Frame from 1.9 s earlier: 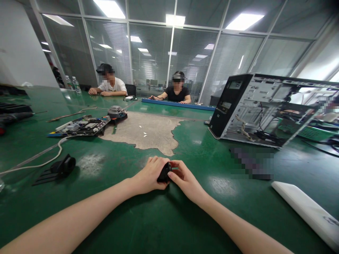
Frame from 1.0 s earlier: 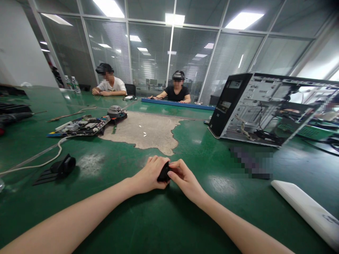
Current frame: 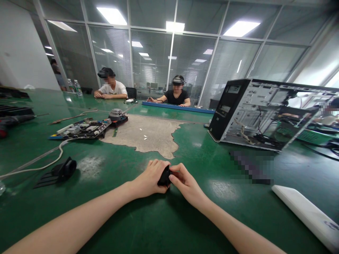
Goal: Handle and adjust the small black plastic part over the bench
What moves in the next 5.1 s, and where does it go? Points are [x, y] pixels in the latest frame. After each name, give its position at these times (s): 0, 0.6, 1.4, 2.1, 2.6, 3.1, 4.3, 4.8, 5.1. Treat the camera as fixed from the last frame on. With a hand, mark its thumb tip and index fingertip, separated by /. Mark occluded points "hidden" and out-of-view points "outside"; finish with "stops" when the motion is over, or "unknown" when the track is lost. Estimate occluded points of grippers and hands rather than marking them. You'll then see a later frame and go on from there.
right hand: [170, 177]/[171, 173] [171, 178]/[171, 172] [170, 177]/[170, 170] [170, 180]/[170, 172] [175, 173]/[177, 167] [166, 175]/[167, 170] [167, 177]/[168, 173] stops

